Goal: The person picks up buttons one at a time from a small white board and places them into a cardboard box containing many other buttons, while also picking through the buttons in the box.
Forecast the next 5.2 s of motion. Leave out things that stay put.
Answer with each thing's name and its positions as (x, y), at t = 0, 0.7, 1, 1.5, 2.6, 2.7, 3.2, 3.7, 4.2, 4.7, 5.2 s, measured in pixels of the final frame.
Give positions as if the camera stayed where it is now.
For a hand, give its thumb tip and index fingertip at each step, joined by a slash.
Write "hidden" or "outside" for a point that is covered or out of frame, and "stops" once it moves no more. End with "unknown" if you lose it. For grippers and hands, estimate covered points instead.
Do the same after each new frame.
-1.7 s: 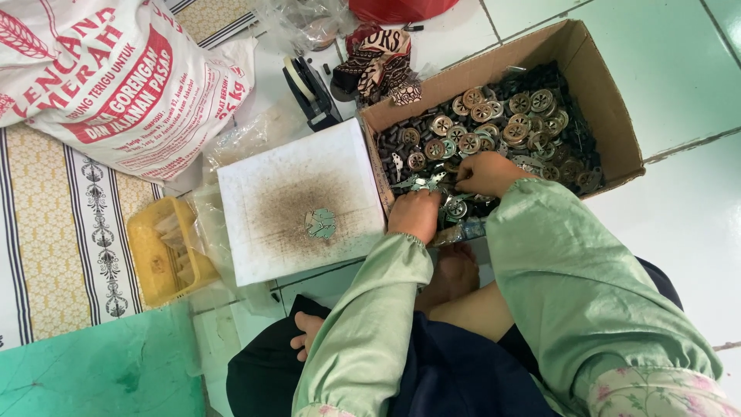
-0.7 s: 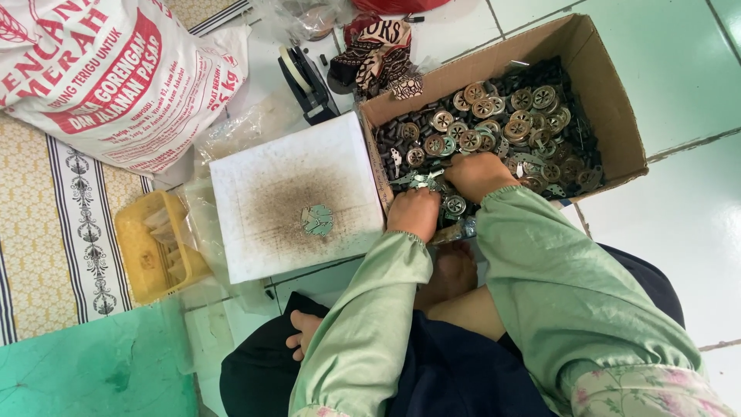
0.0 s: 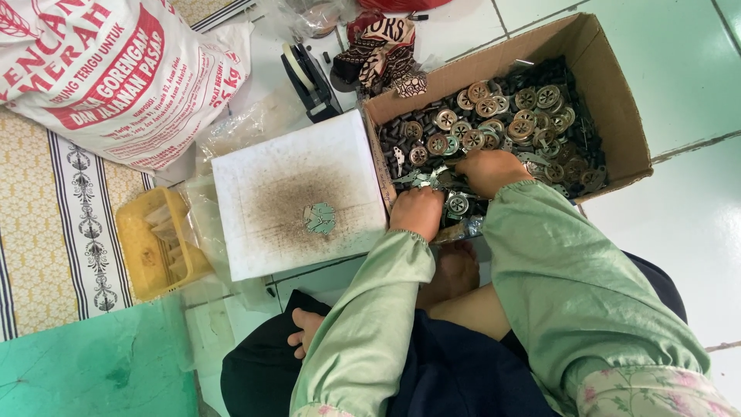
small thin metal piece: hidden hidden hidden (457, 180) (324, 199) (325, 200) (326, 206) hidden hidden hidden hidden
left hand: (429, 204)/(432, 200) (432, 213)/(439, 210) (397, 251)/(404, 243) (367, 248)/(366, 238) (300, 202)/(301, 196) (300, 202)/(301, 197) (316, 212)/(316, 207) (447, 236)/(447, 215) (458, 248)/(454, 223) (451, 240)/(449, 216) (458, 247)/(451, 221)
right hand: (474, 172)/(461, 173) (467, 177)/(465, 170) (469, 191)/(463, 178) (465, 186)/(465, 179) (329, 200)/(324, 192) (331, 201)/(324, 192) (335, 209)/(325, 198) (498, 168)/(493, 156) (470, 176)/(463, 164) (452, 197)/(451, 190) (444, 183)/(438, 169)

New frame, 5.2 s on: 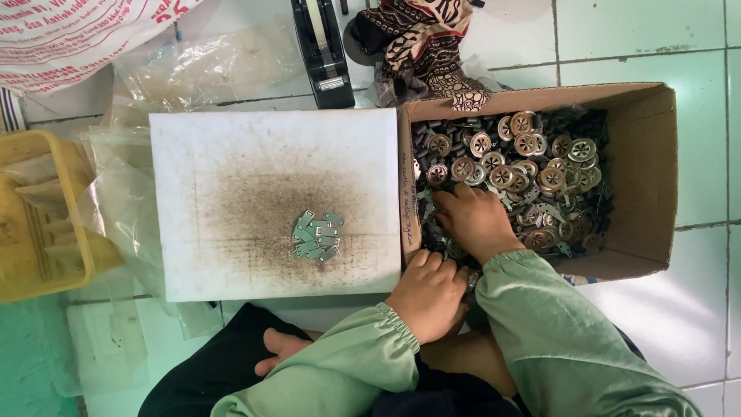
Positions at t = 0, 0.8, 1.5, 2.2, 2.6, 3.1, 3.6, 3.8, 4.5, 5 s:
small thin metal piece: hidden hidden hidden (447, 198) (405, 228) (326, 250) (327, 249) (339, 259) hidden hidden
left hand: (463, 302)/(460, 270) (458, 279)/(467, 269) (447, 273)/(448, 279) (441, 265)/(449, 268) (362, 281)/(370, 280) (317, 273)/(322, 267) (315, 265)/(314, 263) (336, 273)/(333, 271) (447, 238)/(441, 229) (456, 244)/(445, 209)
right hand: (443, 213)/(441, 195) (473, 267)/(464, 266) (442, 213)/(447, 200) (455, 203)/(452, 199) (417, 238)/(415, 228) (334, 255)/(333, 244) (335, 255)/(334, 239) (350, 268)/(345, 254) (494, 207)/(487, 191) (479, 189)/(483, 181)

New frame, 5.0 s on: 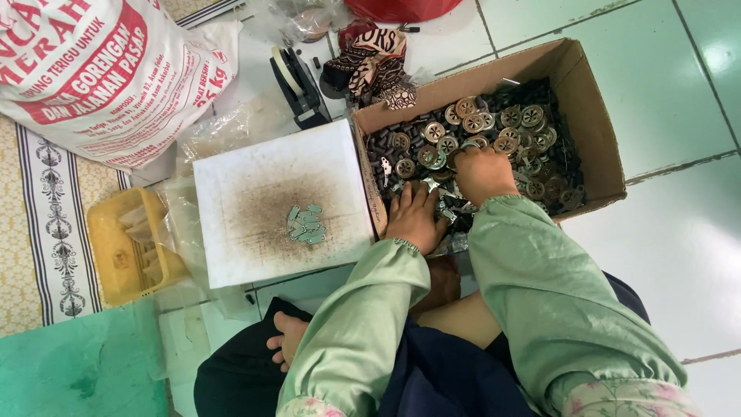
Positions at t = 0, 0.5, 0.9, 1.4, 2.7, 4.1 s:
left hand: (444, 219)/(434, 193) (431, 206)/(428, 190) (431, 212)/(425, 212) stops
right hand: (461, 168)/(466, 163) (451, 195)/(452, 196) (452, 184)/(446, 180) (471, 160)/(456, 141) (448, 165)/(450, 156) (451, 160)/(449, 153)

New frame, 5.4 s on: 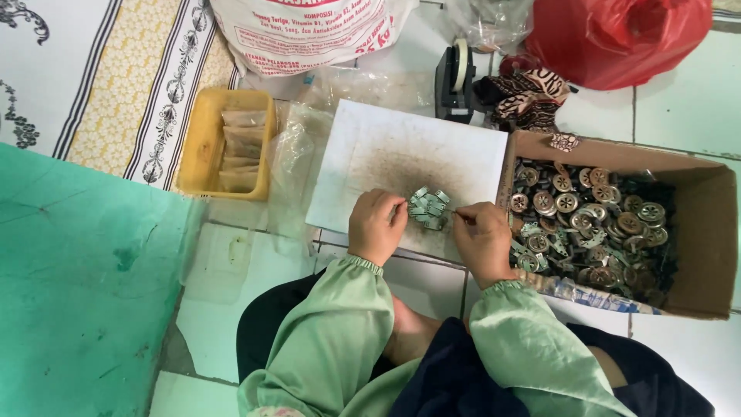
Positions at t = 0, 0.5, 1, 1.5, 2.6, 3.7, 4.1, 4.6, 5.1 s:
small thin metal piece: (453, 212) (443, 212) (440, 214) (436, 215) hidden hidden hidden hidden hidden
left hand: (402, 201)/(402, 203) (405, 199)/(404, 201) (406, 211)/(405, 204) (411, 207)/(414, 191) (520, 303)/(530, 283) (530, 299)/(548, 276) (529, 292)/(546, 277) (524, 295)/(540, 276) (525, 291)/(532, 273)
right hand: (460, 215)/(460, 210) (452, 214)/(449, 211) (447, 222)/(444, 212) (438, 227)/(439, 212) (570, 253)/(563, 237) (547, 247)/(545, 228) (519, 232)/(504, 217) (522, 225)/(509, 222) (510, 224)/(521, 220)

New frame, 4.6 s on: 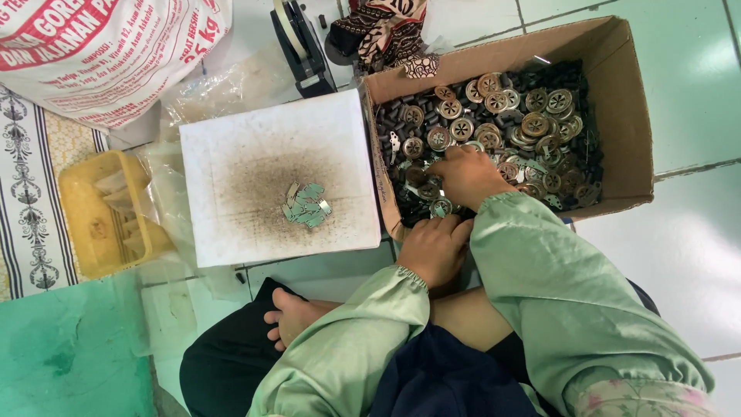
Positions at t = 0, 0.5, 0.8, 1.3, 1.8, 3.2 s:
small thin metal piece: hidden hidden hidden (444, 170) (436, 230) (324, 201)
left hand: (462, 246)/(470, 222) (464, 241)/(465, 221) (462, 244)/(462, 219) (461, 240)/(469, 223) (437, 245)/(432, 223) (306, 205)/(298, 193)
right hand: (446, 172)/(435, 173) (437, 175)/(448, 166) (438, 172)/(443, 168) (450, 178)/(453, 173) (448, 239)/(449, 230) (337, 198)/(323, 198)

